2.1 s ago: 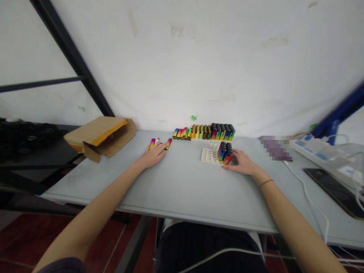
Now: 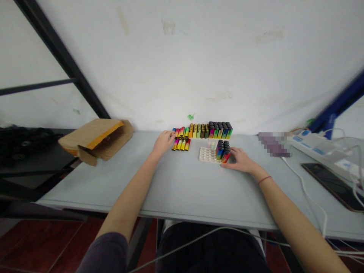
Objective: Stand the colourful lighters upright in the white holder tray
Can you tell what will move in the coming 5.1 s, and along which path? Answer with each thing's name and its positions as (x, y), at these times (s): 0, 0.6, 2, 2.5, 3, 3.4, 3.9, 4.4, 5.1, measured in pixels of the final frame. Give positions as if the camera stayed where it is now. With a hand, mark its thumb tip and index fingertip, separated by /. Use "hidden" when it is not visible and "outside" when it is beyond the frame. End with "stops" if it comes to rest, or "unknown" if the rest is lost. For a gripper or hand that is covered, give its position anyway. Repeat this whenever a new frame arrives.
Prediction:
red and yellow lighter: (177, 133) (182, 130) (194, 145) (192, 151) (190, 149) (190, 148) (203, 147) (218, 157) (220, 156)
blue and yellow lighter: (173, 131) (173, 131) (173, 131) (173, 131) (173, 131) (173, 131) (173, 131) (173, 131) (165, 132)
left hand: (174, 135)/(176, 133) (181, 132)/(179, 132) (194, 136)/(193, 141) (190, 137)/(193, 150) (188, 138)/(190, 150) (187, 138)/(189, 150) (207, 143)/(205, 143) (220, 159)/(222, 155) (169, 137)/(171, 131)

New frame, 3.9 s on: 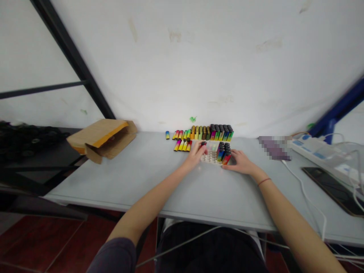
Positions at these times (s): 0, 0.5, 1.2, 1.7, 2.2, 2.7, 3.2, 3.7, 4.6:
red and yellow lighter: (204, 148) (219, 158) stops
blue and yellow lighter: (167, 135) (167, 135) (168, 133) (167, 141) (166, 138) (189, 144) (194, 148) (195, 150) (211, 144)
left hand: (208, 145)/(206, 144) (220, 160)/(223, 157) (171, 138)/(173, 133) (169, 142)/(166, 145) (166, 134)/(168, 135) (186, 131)/(190, 144) (193, 139)/(193, 151) (194, 140)/(195, 152) (212, 144)/(213, 142)

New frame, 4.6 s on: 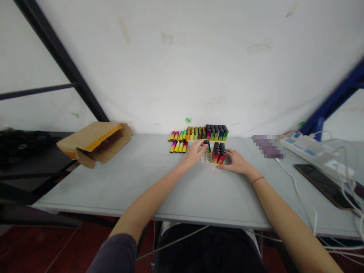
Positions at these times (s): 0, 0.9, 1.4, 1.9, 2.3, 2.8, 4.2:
purple and yellow lighter: (173, 146) (173, 146) (173, 144) (171, 147) (166, 135) (179, 141) (181, 143)
left hand: (208, 144)/(209, 143) (209, 147)/(212, 142) (175, 141)/(172, 142) (170, 148)/(170, 148) (168, 135)/(170, 137) (176, 130)/(181, 143) (176, 136)/(182, 143)

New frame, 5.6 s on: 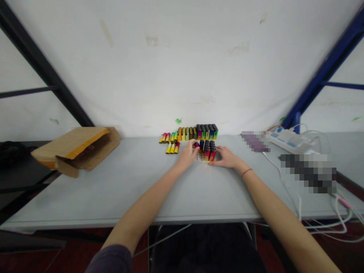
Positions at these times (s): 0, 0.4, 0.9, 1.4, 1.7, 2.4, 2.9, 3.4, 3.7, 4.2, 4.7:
silver and yellow lighter: (169, 148) (169, 148) (169, 148) (168, 146) (166, 148) (181, 141) (179, 145) (180, 145) (182, 145) (196, 147) (199, 148)
left hand: (197, 147)/(198, 141) (198, 147)/(200, 142) (198, 149)/(202, 140) (169, 145)/(167, 147) (167, 149)/(166, 150) (180, 130)/(183, 143) (177, 137)/(180, 147) (176, 138)/(180, 147) (179, 134)/(183, 145) (199, 146)/(200, 144) (200, 149)/(201, 144)

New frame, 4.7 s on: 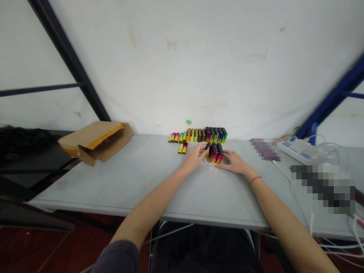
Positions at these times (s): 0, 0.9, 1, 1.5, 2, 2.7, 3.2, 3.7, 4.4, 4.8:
silver and yellow lighter: (181, 148) (180, 148) (180, 148) (175, 146) (178, 145) (182, 143) (184, 144) (193, 148) (207, 154) (208, 154)
left hand: (207, 151)/(209, 147) (182, 145)/(179, 145) (181, 146)/(179, 145) (176, 147)/(176, 149) unknown

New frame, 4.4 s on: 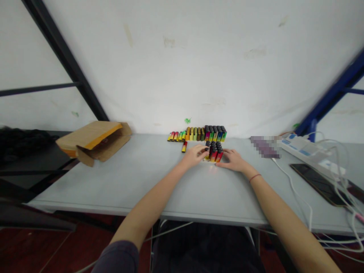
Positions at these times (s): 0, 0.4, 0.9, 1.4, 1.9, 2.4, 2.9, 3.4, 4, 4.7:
red and yellow lighter: (184, 147) (184, 147) (184, 147) (186, 148) (193, 146) (188, 144) (187, 144) (187, 144) (186, 144) (203, 148)
left hand: (210, 153)/(209, 150) (206, 151)/(209, 148) (188, 148)/(183, 151) (187, 150)/(184, 150) (196, 139)/(195, 142) (185, 131)/(188, 146) (184, 137)/(187, 145) (182, 133)/(187, 146) (183, 134)/(186, 146) (209, 149)/(206, 147)

